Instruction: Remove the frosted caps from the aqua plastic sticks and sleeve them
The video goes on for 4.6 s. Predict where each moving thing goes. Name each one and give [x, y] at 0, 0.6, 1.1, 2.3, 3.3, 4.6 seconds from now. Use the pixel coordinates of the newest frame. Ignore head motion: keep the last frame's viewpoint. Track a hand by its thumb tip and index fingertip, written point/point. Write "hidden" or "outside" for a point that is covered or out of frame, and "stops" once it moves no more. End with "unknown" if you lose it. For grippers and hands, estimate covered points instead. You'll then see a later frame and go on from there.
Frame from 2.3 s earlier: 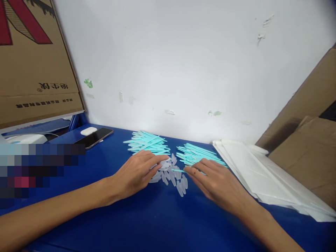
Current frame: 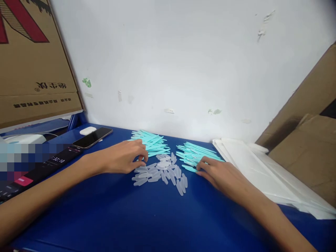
aqua plastic stick: [195, 171] [197, 171] [182, 170] [177, 173] [144, 145] hidden
frosted plastic cap: hidden [148, 154] [163, 158] [163, 169] hidden hidden
aqua plastic stick: hidden hidden hidden hidden [200, 172] [195, 166]
left hand: [146, 163]/[146, 165] [151, 158]/[151, 158] [162, 154]/[154, 156] [168, 168]/[163, 169] [143, 145]/[142, 148] [151, 168]/[146, 169]
right hand: [200, 171]/[200, 171] [200, 166]/[197, 163] [190, 176]/[181, 168] [197, 174]/[178, 169] [202, 169]/[209, 174] [198, 169]/[193, 167]

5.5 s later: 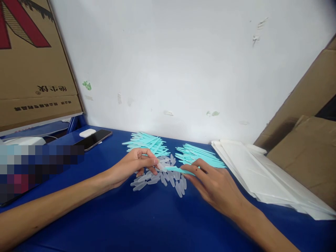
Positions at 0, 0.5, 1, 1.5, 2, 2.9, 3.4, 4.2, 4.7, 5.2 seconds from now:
aqua plastic stick: [182, 171] [180, 168] [175, 178] [168, 160] [149, 152] hidden hidden hidden hidden hidden
frosted plastic cap: [160, 167] [161, 165] [161, 176] [155, 160] hidden hidden hidden hidden hidden hidden
left hand: [160, 165]/[155, 165] [161, 158]/[154, 163] [167, 175]/[168, 174] [158, 162]/[160, 162] [150, 154]/[148, 148] [146, 154]/[148, 153] [143, 147]/[145, 148] [141, 144]/[140, 144] [152, 159]/[154, 162] [156, 167]/[162, 159]
right hand: [188, 175]/[182, 168] [189, 173]/[184, 165] [185, 182]/[177, 174] [191, 170]/[180, 159] [197, 168]/[184, 158] [193, 171]/[182, 165] [194, 172]/[182, 167] [191, 174]/[181, 169] [191, 170]/[184, 159] [185, 177]/[182, 159]

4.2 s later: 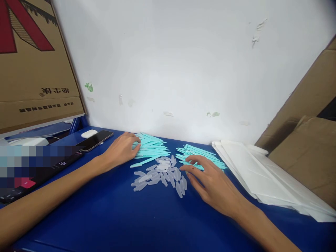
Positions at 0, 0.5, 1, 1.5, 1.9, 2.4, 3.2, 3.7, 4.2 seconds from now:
pile of frosted caps: [162, 175] [162, 175] [162, 175] [166, 177] [167, 179] [167, 181] [162, 184] stops
frosted plastic cap: hidden hidden hidden hidden hidden hidden [160, 167] [158, 163] [156, 159]
left hand: [142, 145]/[140, 145] [153, 160]/[155, 162] [156, 168]/[162, 159] [159, 177]/[171, 167] [161, 180]/[172, 162] [162, 179]/[171, 160] [156, 167]/[162, 168] [152, 161]/[161, 160] [160, 159]/[159, 159]
right hand: [191, 175]/[182, 170] [191, 171]/[184, 159] [186, 178]/[183, 160] [175, 191]/[168, 169] [174, 184]/[170, 163] [173, 180]/[169, 160] [199, 169]/[197, 167] [201, 169]/[198, 170] [201, 166]/[192, 161]

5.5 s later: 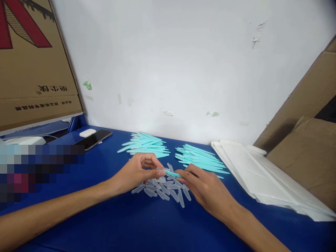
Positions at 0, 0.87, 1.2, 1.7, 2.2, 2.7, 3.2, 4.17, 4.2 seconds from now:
aqua plastic stick: [177, 176] [162, 151] [154, 147] hidden hidden hidden hidden hidden hidden
frosted plastic cap: [164, 172] [151, 150] hidden hidden hidden hidden hidden hidden hidden
aqua plastic stick: hidden [197, 169] [195, 170] [196, 168] [195, 166] [183, 167] [180, 168] stops
frosted plastic cap: hidden hidden hidden hidden [146, 170] [157, 160] [162, 164] stops
left hand: [167, 173]/[162, 173] [157, 151]/[150, 153] [149, 148]/[145, 150] [148, 165]/[148, 166] [142, 174]/[142, 174] [159, 157]/[158, 157] [162, 160]/[161, 162] stops
right hand: [182, 180]/[176, 173] [201, 159]/[197, 155] [199, 169]/[200, 170] [200, 168]/[201, 172] [196, 167]/[196, 168] [190, 171]/[184, 166] [188, 175]/[181, 166] stops

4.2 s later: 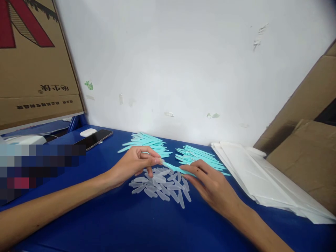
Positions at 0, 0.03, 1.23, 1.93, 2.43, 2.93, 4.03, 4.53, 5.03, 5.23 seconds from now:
aqua plastic stick: [179, 170] [179, 170] [146, 145] hidden hidden hidden hidden hidden hidden hidden
aqua plastic stick: hidden hidden hidden hidden [201, 166] [182, 169] [174, 180] [172, 161] [151, 149] hidden
frosted plastic cap: hidden hidden hidden [153, 169] [153, 162] [161, 162] [164, 175] [157, 156] hidden hidden
left hand: [163, 161]/[160, 162] [164, 162]/[161, 163] [145, 144]/[145, 146] [155, 168]/[153, 168] [155, 164]/[153, 164] [163, 160]/[157, 160] [168, 177]/[160, 176] [160, 157]/[153, 158] [148, 148]/[145, 149] [148, 152]/[148, 151]
right hand: [187, 177]/[180, 167] [187, 177]/[179, 168] [203, 166]/[199, 161] [210, 167]/[206, 169] [211, 166]/[205, 167] [199, 173]/[182, 166] [184, 184]/[176, 180] [194, 169]/[190, 164] [202, 171]/[200, 171] [199, 171]/[199, 172]

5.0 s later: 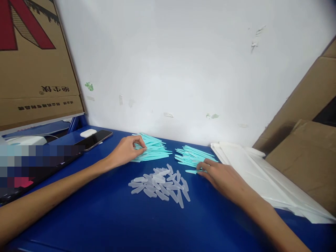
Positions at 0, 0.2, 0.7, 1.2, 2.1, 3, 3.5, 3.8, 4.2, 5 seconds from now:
aqua plastic stick: [197, 172] [195, 172] [197, 167] [183, 169] [174, 178] [147, 146] hidden hidden hidden hidden
frosted plastic cap: hidden hidden [146, 176] [155, 165] [164, 175] hidden hidden hidden hidden hidden
aqua plastic stick: hidden hidden hidden hidden hidden hidden hidden [191, 165] [183, 169] [177, 175]
frosted plastic cap: hidden hidden hidden hidden hidden hidden [158, 175] [159, 180] [160, 174] [163, 170]
left hand: [147, 148]/[144, 149] [148, 152]/[148, 151] [148, 181]/[145, 178] [159, 166]/[158, 167] [163, 179]/[172, 172] [142, 146]/[142, 148] [156, 179]/[159, 174] [159, 183]/[161, 179] [160, 177]/[163, 179] [166, 168]/[162, 170]
right hand: [201, 171]/[199, 171] [199, 171]/[199, 172] [200, 168]/[198, 168] [189, 172]/[183, 168] [183, 182]/[176, 176] [203, 165]/[200, 163] [202, 163]/[201, 164] [195, 165]/[191, 162] [196, 171]/[181, 165] [186, 178]/[175, 169]

